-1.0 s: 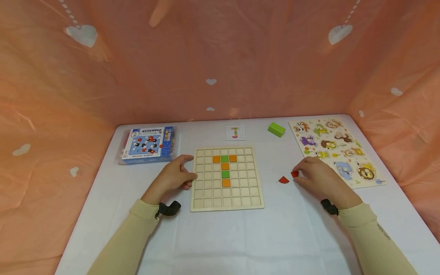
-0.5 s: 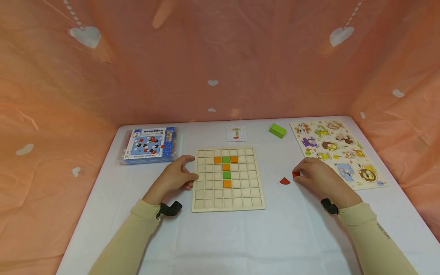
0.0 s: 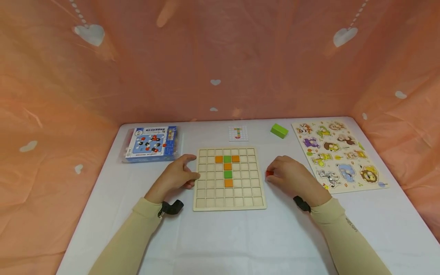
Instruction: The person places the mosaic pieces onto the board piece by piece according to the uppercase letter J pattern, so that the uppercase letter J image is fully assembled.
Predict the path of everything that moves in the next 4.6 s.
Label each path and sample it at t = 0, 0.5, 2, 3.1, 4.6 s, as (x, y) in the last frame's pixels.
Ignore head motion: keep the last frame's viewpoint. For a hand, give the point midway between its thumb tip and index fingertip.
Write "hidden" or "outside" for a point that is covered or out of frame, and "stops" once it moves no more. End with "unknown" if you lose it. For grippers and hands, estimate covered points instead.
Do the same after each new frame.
red quarter-circle mosaic piece: (269, 173) (234, 184) (229, 190) stops
right hand: (265, 177) (231, 188) (226, 195) (229, 190) (286, 186)

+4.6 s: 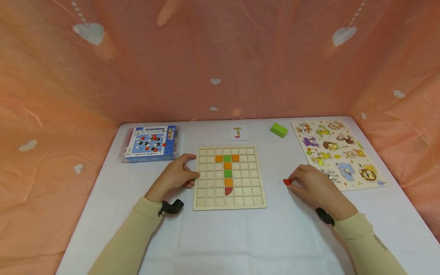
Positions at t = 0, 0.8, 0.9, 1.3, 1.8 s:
red quarter-circle mosaic piece: (287, 182) (230, 180) (226, 182) (219, 189) (220, 189)
right hand: (286, 185) (231, 183) (226, 185) (219, 192) (219, 192)

